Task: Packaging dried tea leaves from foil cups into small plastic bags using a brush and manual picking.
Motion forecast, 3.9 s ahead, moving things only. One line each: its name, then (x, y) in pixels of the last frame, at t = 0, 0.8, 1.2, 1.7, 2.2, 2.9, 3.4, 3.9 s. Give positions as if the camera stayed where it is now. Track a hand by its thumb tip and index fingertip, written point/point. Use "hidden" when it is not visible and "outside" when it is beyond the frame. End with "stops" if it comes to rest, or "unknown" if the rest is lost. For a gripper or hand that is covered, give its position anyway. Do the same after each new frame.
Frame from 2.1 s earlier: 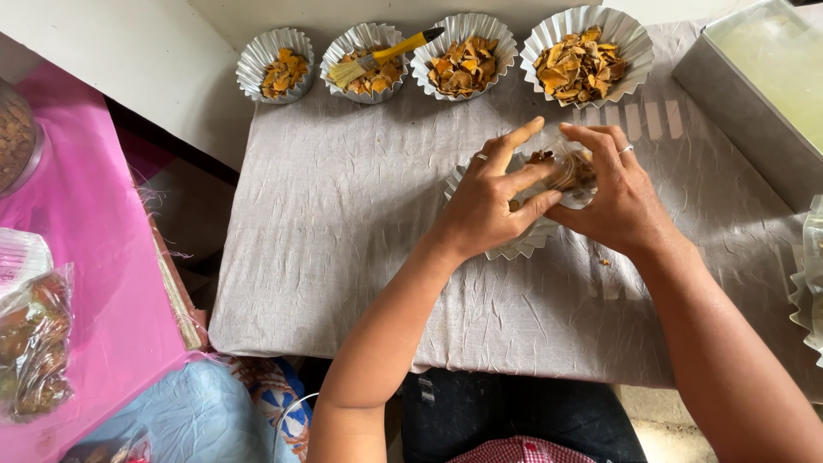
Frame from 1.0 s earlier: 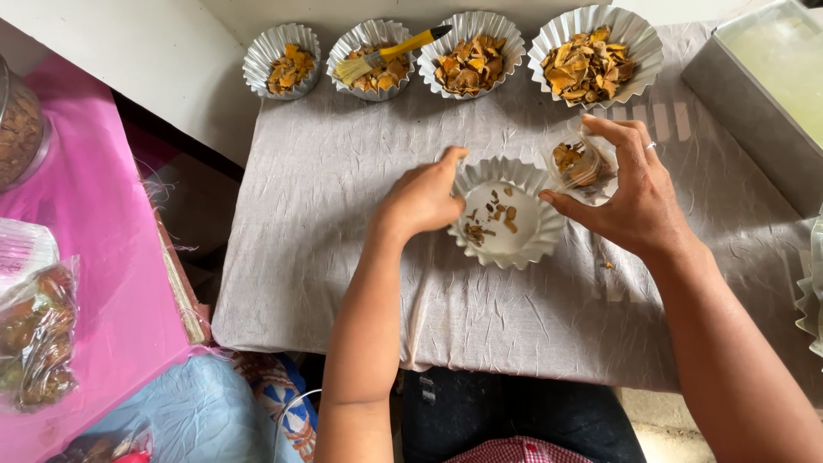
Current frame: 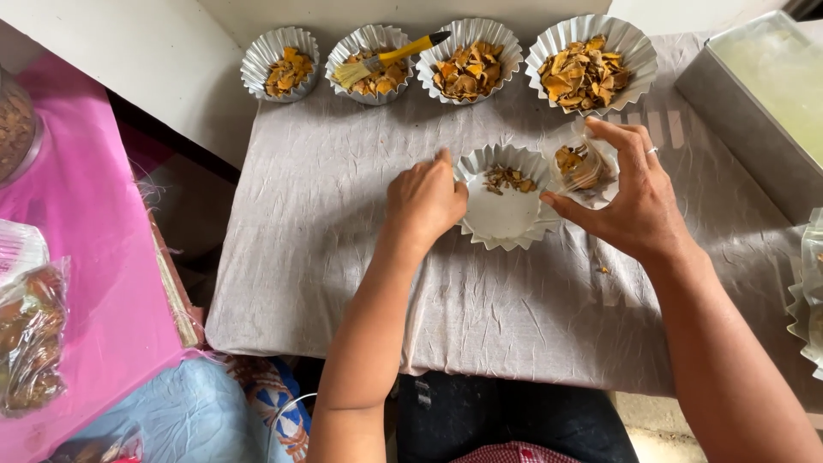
small clear plastic bag of dried slices: (583, 167) (586, 162) (581, 163) (578, 165) (574, 168) stops
left hand: (456, 189)/(441, 150) (521, 201)/(531, 178) (537, 201)/(532, 195) (507, 193)/(522, 180) (496, 203)/(519, 192) (535, 162)/(536, 148) (536, 161)/(554, 153) (494, 207)/(501, 206)
right hand: (551, 205)/(591, 121) (552, 200)/(594, 121) (550, 200)/(591, 123) (548, 205)/(586, 125) (547, 209)/(579, 127) (537, 215)/(563, 133) (538, 210)/(567, 134) (541, 208)/(575, 130)

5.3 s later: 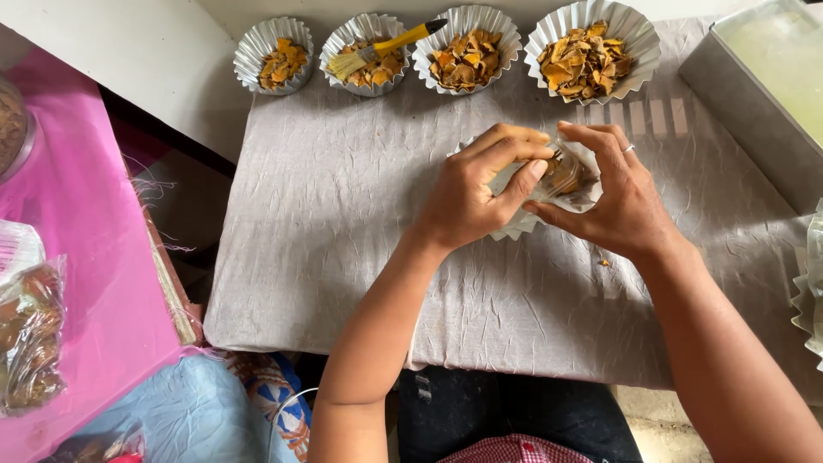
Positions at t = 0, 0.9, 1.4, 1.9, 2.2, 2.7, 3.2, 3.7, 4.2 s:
small clear plastic bag of dried slices: (563, 172) (567, 167) (572, 173) (570, 178) (567, 183) (575, 184) (579, 181) (575, 196) (564, 202)
left hand: (539, 169)/(550, 155) (534, 176)/(551, 150) (545, 192)/(560, 152) (543, 187)/(541, 169) (538, 178)/(531, 177) (554, 200)/(569, 166) (540, 193)/(551, 175) (539, 208)/(547, 197) (548, 190)/(541, 178)
right hand: (532, 212)/(563, 128) (599, 152)/(586, 142) (599, 151)/(584, 134) (599, 151)/(584, 144) (582, 169)/(573, 138) (596, 151)/(572, 144) (605, 141)/(583, 141) (594, 162)/(569, 161) (568, 175)/(565, 168)

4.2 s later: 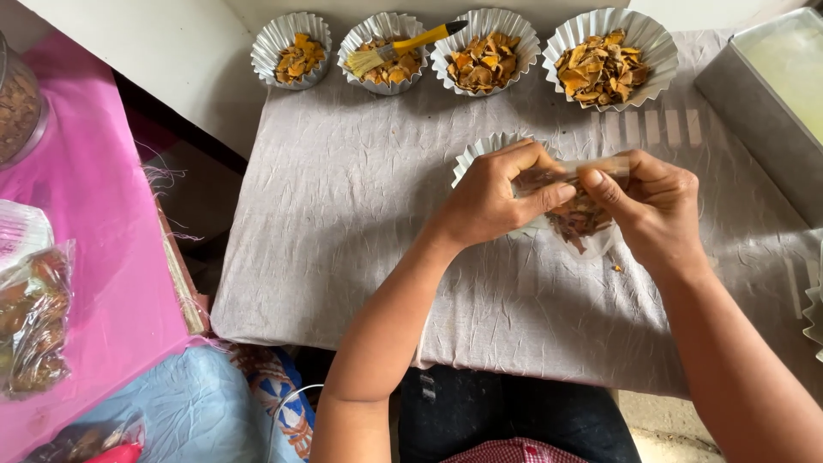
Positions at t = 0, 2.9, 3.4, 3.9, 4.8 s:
small clear plastic bag of dried slices: (581, 206) outside hidden hidden hidden
large fluted foil cup: (505, 183) (522, 185) (515, 187) (515, 187) (646, 186)
small fluted foil cup of dried slices: (292, 51) (292, 51) (292, 51) (283, 95) (504, 164)
left hand: (568, 193)/(560, 181) (526, 141)/(507, 157) (396, 94)/(403, 71) (296, 136)/(301, 120) (531, 204)/(525, 192)

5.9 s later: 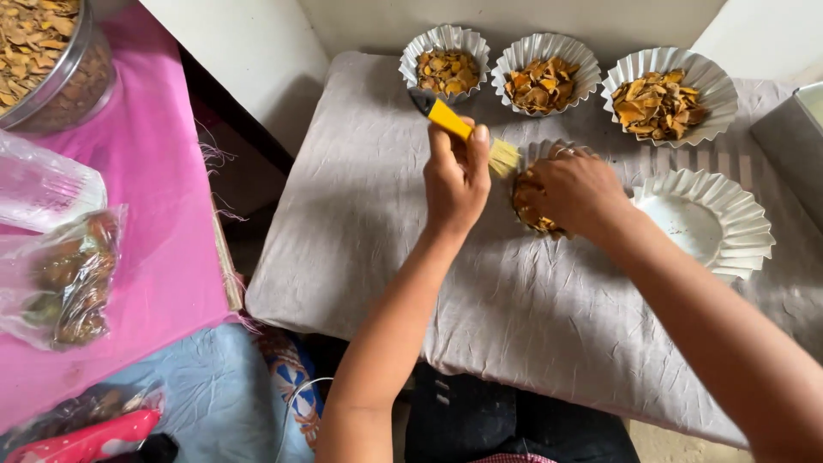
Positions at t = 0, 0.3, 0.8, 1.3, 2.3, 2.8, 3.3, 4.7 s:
yellow-handled brush: (463, 131) (471, 147) (520, 181) (488, 161) (496, 169) (493, 162) (506, 180) (499, 171)
round dried orange slice: hidden (530, 174) (597, 184) (677, 196) (693, 221) (701, 233) stops
dried orange slice: hidden hidden hidden hidden (628, 180) (677, 228) stops
left hand: (483, 130)/(470, 124) (489, 151)/(477, 142) (535, 175)/(521, 170) (509, 161)/(500, 153) (519, 168)/(511, 164) (512, 161)/(504, 157) (527, 178)/(519, 166) (526, 171)/(517, 169)
right hand: (528, 197)/(541, 189) (533, 190)/(539, 183) (585, 183)/(581, 169) (689, 190)/(686, 179) (606, 186)/(618, 182) (553, 204)/(556, 197) (578, 161)/(568, 160) (642, 193)/(642, 179)

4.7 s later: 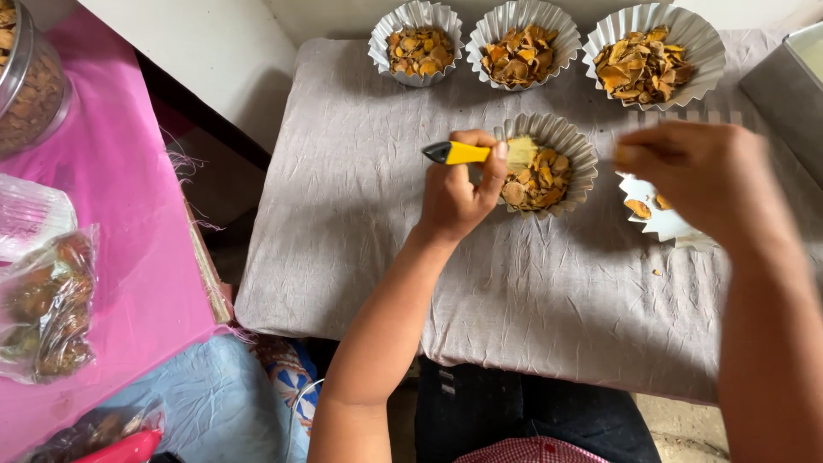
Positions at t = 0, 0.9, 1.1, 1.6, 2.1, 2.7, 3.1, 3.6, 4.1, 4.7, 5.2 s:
yellow-handled brush: (478, 153) (454, 144) (478, 157) (464, 143) (456, 141) (486, 158) (468, 148) (459, 150) (468, 144) stops
dried tan slice: (625, 157) hidden hidden hidden (659, 175) stops
left hand: (508, 150)/(498, 148) (476, 143)/(470, 138) (499, 155)/(494, 152) (485, 140)/(478, 138) (476, 134)/(470, 136) (506, 159)/(503, 159) (491, 145)/(485, 145) (483, 143)/(475, 136) (490, 142)/(485, 139) stops
right hand: (631, 162)/(630, 147) (531, 169)/(541, 164) (565, 152)/(563, 149) (609, 160)/(607, 145) (516, 172)/(528, 166) (640, 147)/(640, 137) (561, 171)/(561, 160) (546, 145)/(543, 146) (664, 174)/(670, 169) (529, 190)/(543, 185) (548, 175)/(547, 163)

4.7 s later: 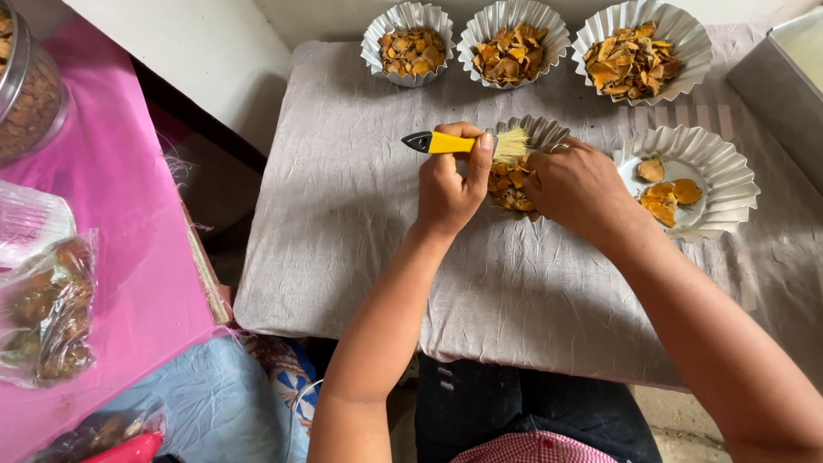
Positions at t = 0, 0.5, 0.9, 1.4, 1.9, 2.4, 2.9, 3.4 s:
large fluted foil cup: (684, 183) (684, 183) (684, 183) (684, 183) (684, 183) (684, 183) (684, 183) (657, 176)
yellow-handled brush: (464, 144) (463, 143) (466, 150) (472, 145) (466, 145) (464, 149) (478, 147) (483, 153)
left hand: (486, 140)/(478, 138) (483, 138)/(478, 137) (497, 149)/(491, 146) (493, 146)/(488, 142) (489, 142)/(483, 141) (486, 147)/(481, 142) (498, 146)/(492, 146) (502, 159)/(496, 155)
right hand: (524, 187)/(538, 183) (543, 173)/(542, 161) (552, 158)/(559, 147) (659, 174)/(662, 149) (559, 183)/(560, 176) (598, 150)/(597, 144) (588, 188)/(598, 152) (586, 209)/(569, 185)

